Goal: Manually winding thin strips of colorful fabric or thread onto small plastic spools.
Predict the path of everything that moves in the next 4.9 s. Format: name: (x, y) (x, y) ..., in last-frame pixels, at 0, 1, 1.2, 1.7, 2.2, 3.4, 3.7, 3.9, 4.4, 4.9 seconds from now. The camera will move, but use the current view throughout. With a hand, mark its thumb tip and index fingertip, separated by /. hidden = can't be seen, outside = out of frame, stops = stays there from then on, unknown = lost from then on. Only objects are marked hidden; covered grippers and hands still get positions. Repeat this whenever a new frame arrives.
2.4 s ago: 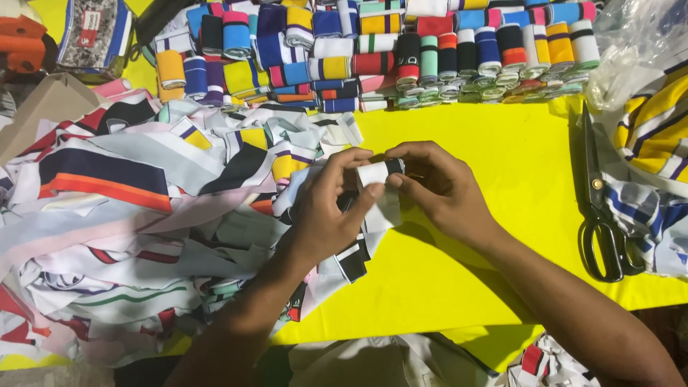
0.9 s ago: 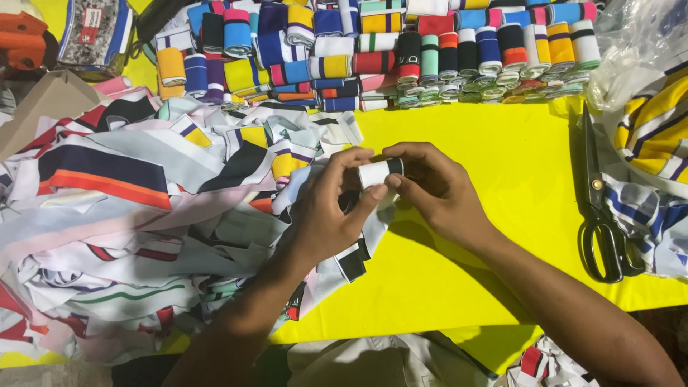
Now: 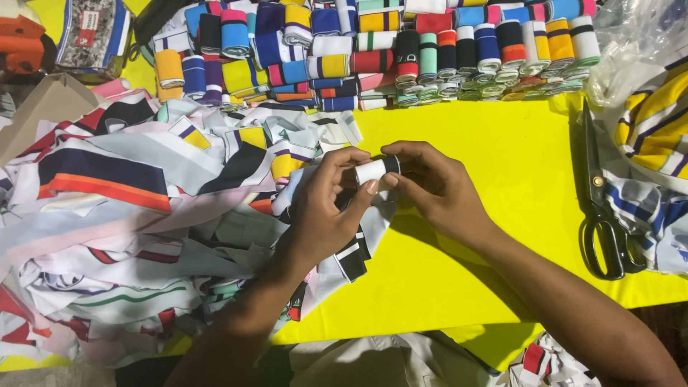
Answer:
white fabric roll with black band: (376, 170) (381, 168) (406, 159) (615, 6) (590, 36) (613, 16) (609, 28) stops
blue fabric strip with yellow stripe: (288, 193) (288, 193) (288, 193) (288, 193) (288, 193) (288, 193) (288, 193) (288, 193) (363, 161) (453, 186)
left hand: (371, 187)/(361, 157) (379, 181)/(369, 158) (405, 183)/(394, 167) (495, 148)/(493, 138) (524, 102)/(559, 72) (569, 80)/(586, 28) (504, 162)/(516, 141) (447, 203)/(452, 193) (370, 193)/(371, 166) (378, 197)/(381, 180)
right hand: (391, 186)/(383, 151) (393, 181)/(387, 146) (416, 167)/(416, 126) outside (599, 11)/(590, 18) (595, 10)/outside (614, 9)/outside (547, 75)/(546, 62) (400, 166)/(400, 153) (527, 178)/(536, 183)

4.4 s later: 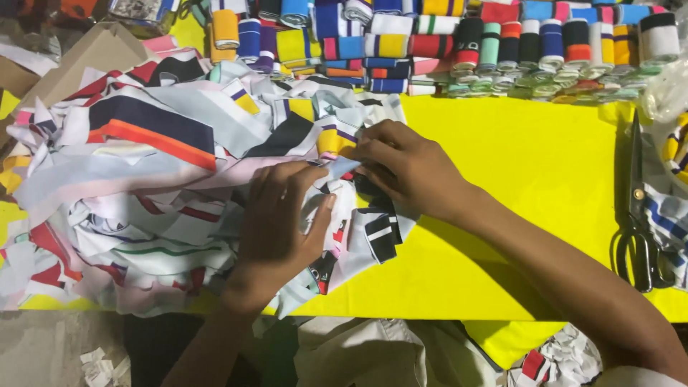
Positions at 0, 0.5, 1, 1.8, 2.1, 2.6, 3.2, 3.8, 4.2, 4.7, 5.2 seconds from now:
blue fabric strip with yellow stripe: (340, 168) (424, 186) (438, 191) (419, 167) (378, 205) (382, 189) (375, 196) (386, 194) (385, 192) (387, 188) (387, 185)
left hand: (333, 195)/(330, 171) (343, 200)/(342, 184) (385, 193)/(390, 174) (334, 183)/(336, 179) (356, 177)/(362, 162) (339, 176)/(340, 169) (375, 175)/(360, 151) (369, 179)/(358, 138) (365, 177)/(357, 140) (354, 171)/(358, 145) (367, 171)/(364, 160)
right hand: (360, 169)/(359, 158) (469, 173)/(478, 177) (465, 154)/(471, 169) (497, 156)/(489, 157) (403, 185)/(388, 158) (411, 191)/(403, 182) (377, 196)/(365, 171) (384, 189)/(375, 175) (386, 180)/(377, 168) (397, 172)/(388, 161) (396, 168)/(385, 147)

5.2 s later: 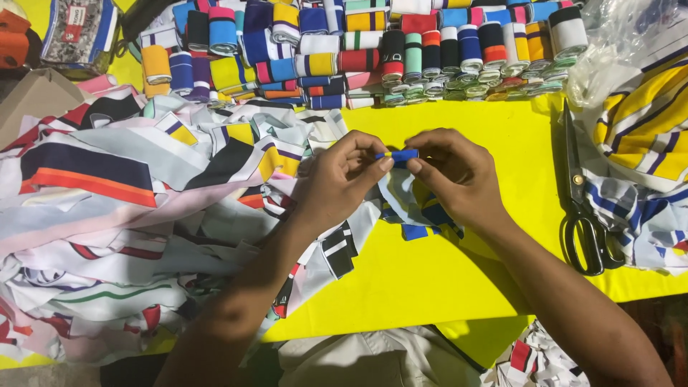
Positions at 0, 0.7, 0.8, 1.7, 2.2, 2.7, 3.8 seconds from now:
right hand: (417, 163)/(408, 140) (412, 166)/(404, 149) (414, 166)/(405, 150) (412, 168)/(406, 149) (421, 163)/(410, 155) (405, 171)/(401, 138) (412, 168)/(404, 141)

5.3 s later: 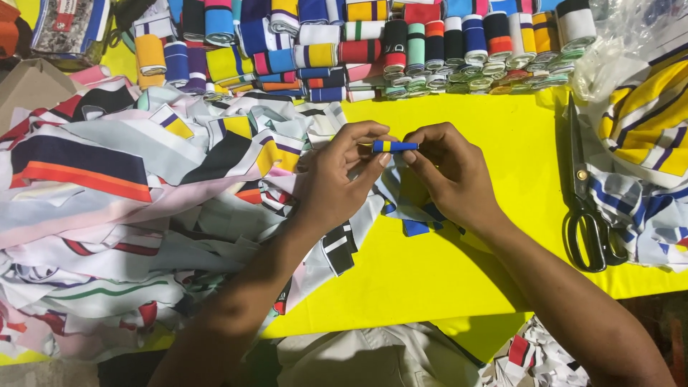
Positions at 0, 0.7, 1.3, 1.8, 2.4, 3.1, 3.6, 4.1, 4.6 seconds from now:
blue fabric strip with yellow stripe: (394, 162) (397, 168) (410, 156) (438, 133) (395, 161) (392, 167) (390, 161) (390, 160) (393, 166)
left hand: (384, 159)/(383, 131) (385, 171)/(387, 150) (404, 189)/(388, 179) (396, 219)/(417, 182) (381, 161)/(379, 139) (357, 149)/(376, 145) (379, 155)/(379, 140) (379, 157)/(381, 141) (373, 158)/(382, 145)
right hand: (409, 162)/(406, 142) (424, 158)/(409, 142) (429, 152)/(427, 134) (481, 92)/(485, 83) (406, 156)/(401, 137) (417, 158)/(400, 140) (400, 162)/(394, 135) (402, 159)/(393, 140) (412, 155)/(399, 140)

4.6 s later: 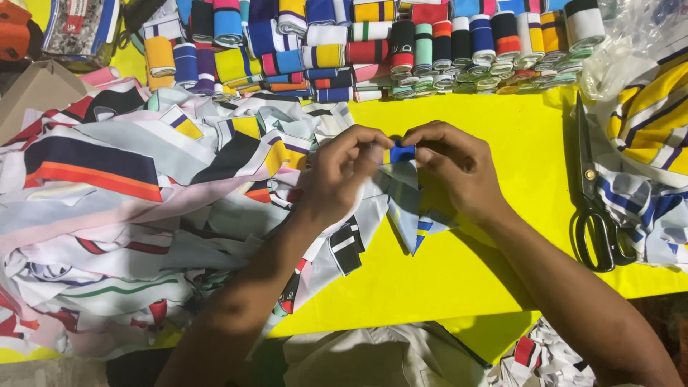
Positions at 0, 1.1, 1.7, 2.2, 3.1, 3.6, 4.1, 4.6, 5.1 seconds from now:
blue fabric strip with yellow stripe: (400, 166) (399, 164) (398, 158) (397, 159) (392, 153) (394, 153) stops
left hand: (381, 158)/(389, 144) (386, 162)/(390, 144) (388, 155)/(383, 137) (379, 154)/(386, 141) (395, 164)/(388, 131) (402, 167)/(381, 116) (385, 148)/(382, 131) (392, 155)/(390, 130) (394, 153)/(393, 136)

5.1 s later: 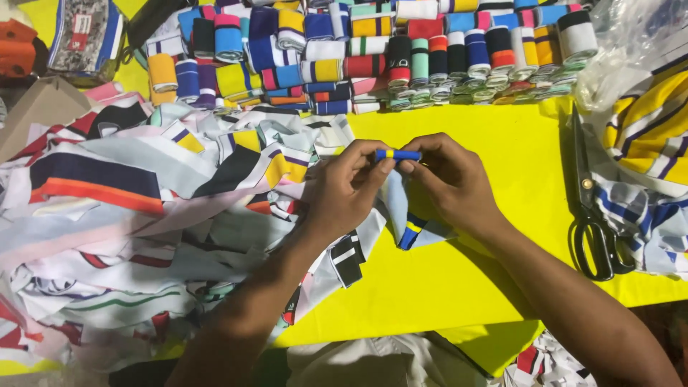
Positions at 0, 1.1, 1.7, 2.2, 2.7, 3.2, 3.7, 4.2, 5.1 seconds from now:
blue fabric strip with yellow stripe: (397, 163) (417, 157) (393, 163) stops
left hand: (392, 166)/(392, 149) (391, 177)/(382, 166) (382, 165)/(382, 155) (384, 170)/(388, 156) (375, 170)/(386, 155) (387, 176)/(384, 157) (382, 165)/(384, 153) (367, 169)/(380, 157) (400, 188)/(387, 136)
right hand: (411, 167)/(406, 146) (431, 151)/(431, 136) (406, 172)/(403, 150) (407, 172)/(400, 150) (412, 170)/(403, 153) (405, 174)/(400, 147) (406, 174)/(398, 152) (412, 175)/(401, 155) (406, 172)/(397, 152)

